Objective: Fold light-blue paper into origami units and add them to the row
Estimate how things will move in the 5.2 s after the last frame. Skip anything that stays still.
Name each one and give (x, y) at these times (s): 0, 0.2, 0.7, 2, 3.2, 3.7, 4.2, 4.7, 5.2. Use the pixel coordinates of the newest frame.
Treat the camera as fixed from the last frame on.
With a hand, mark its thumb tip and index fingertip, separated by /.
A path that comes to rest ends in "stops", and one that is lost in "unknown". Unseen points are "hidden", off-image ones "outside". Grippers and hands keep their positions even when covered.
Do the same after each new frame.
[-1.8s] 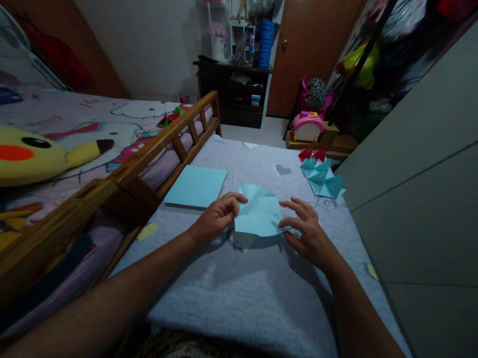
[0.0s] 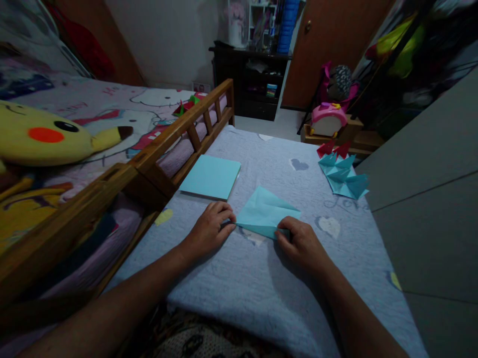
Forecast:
right hand: (279, 232)/(278, 237) (278, 232)/(277, 237) (276, 226)/(276, 227) (275, 229)/(265, 222) (252, 224)/(253, 225) (255, 222)/(256, 224) stops

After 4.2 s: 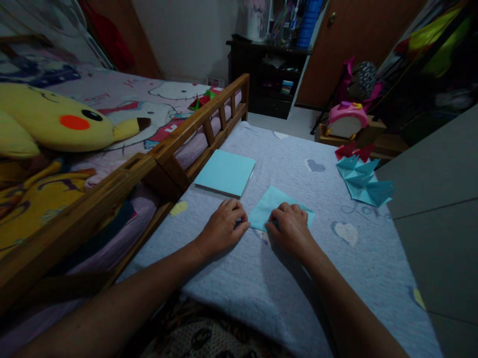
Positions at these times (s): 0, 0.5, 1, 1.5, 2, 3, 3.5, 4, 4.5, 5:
left hand: (247, 224)/(246, 225) (244, 222)/(246, 225) (238, 224)/(247, 220) (249, 221)/(246, 223) (245, 219)/(244, 220) (254, 233)/(261, 225) (244, 243)/(251, 223) (240, 245)/(249, 225) (240, 245)/(248, 223) (240, 243)/(244, 220)

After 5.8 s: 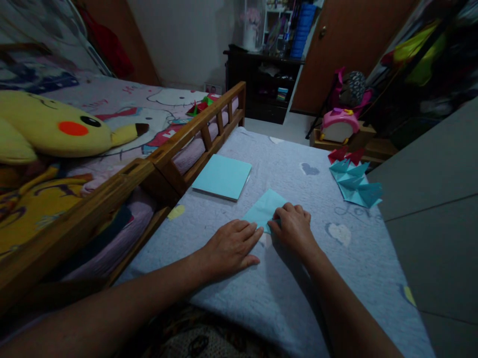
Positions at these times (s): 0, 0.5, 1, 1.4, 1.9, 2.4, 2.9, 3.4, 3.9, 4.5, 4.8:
creased light-blue paper sheet: (269, 212) (272, 214) (272, 215) (272, 214) (272, 214) (272, 211) (272, 214) (275, 216) (280, 218) (280, 217) (292, 220)
left hand: (258, 262)/(263, 232) (256, 260)/(263, 233) (255, 259)/(263, 233) (256, 259)/(263, 233) (257, 258)/(263, 233) (249, 252)/(254, 230) (246, 249)/(251, 230) (239, 247)/(245, 230) (265, 237)/(280, 212) (269, 234)/(277, 233) (267, 232)/(280, 237)
right hand: (271, 221)/(274, 222) (288, 230)/(288, 229) (288, 226)/(291, 235) (287, 224)/(291, 230) (280, 224)/(277, 228) (259, 224)/(273, 221) (278, 231)/(283, 207) (301, 240)/(303, 212) (303, 240)/(290, 220) (303, 252)/(284, 229) (304, 249)/(297, 216)

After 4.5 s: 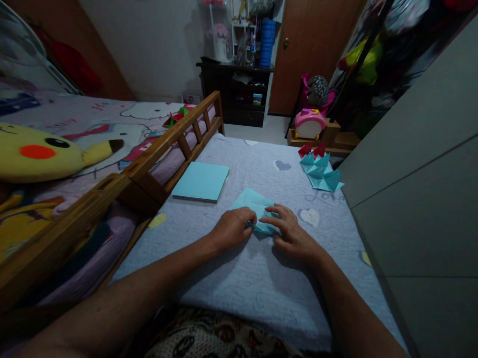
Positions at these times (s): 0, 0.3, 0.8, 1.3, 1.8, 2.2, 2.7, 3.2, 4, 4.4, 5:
left hand: (248, 227)/(255, 225) (244, 225)/(254, 227) (236, 224)/(249, 219) (238, 223)/(243, 226) (232, 224)/(238, 225) (227, 226)/(233, 227) (233, 228)/(233, 228) stops
right hand: (279, 238)/(261, 220) (280, 235)/(270, 207) (272, 233)/(265, 233) (268, 238)/(258, 224) (266, 236)/(257, 235) (272, 236)/(260, 237) (270, 228)/(263, 230) (272, 220)/(273, 223) (272, 223)/(274, 211) (272, 224)/(273, 218) (272, 222)/(269, 221)

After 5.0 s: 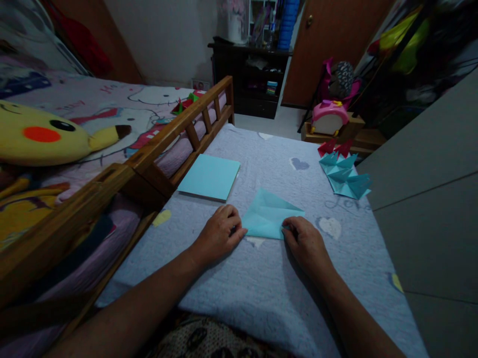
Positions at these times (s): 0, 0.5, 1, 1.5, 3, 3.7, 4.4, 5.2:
left hand: (245, 229)/(240, 234) (244, 232)/(242, 234) (244, 234)/(242, 235) (244, 233)/(242, 236) (237, 231)/(237, 236) (237, 231)/(240, 233) (236, 266)/(244, 237) (232, 252)/(240, 233)
right hand: (287, 230)/(282, 228) (281, 234)/(273, 233) (278, 238)/(270, 230) (278, 238)/(271, 230) (255, 265)/(258, 233) (253, 267)/(254, 234) (254, 266)/(255, 234) (253, 268)/(251, 236)

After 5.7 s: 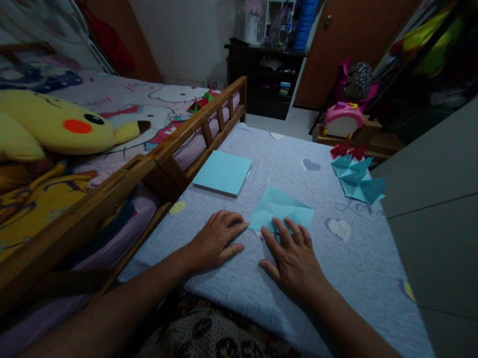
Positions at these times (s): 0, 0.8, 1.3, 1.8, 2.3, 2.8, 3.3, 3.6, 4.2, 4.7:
creased light-blue paper sheet: (279, 212) (278, 213) (279, 213) (279, 213) (278, 213) (278, 214) (281, 216) (285, 216) (289, 214) (288, 220)
left hand: (241, 246)/(251, 227) (241, 246)/(251, 227) (241, 247)/(252, 228) (242, 248)/(249, 231) (242, 247)/(248, 232) (241, 245)/(249, 231) (252, 238)/(260, 222) (270, 233)/(283, 212) (272, 219)/(272, 230) (258, 217)/(271, 217)

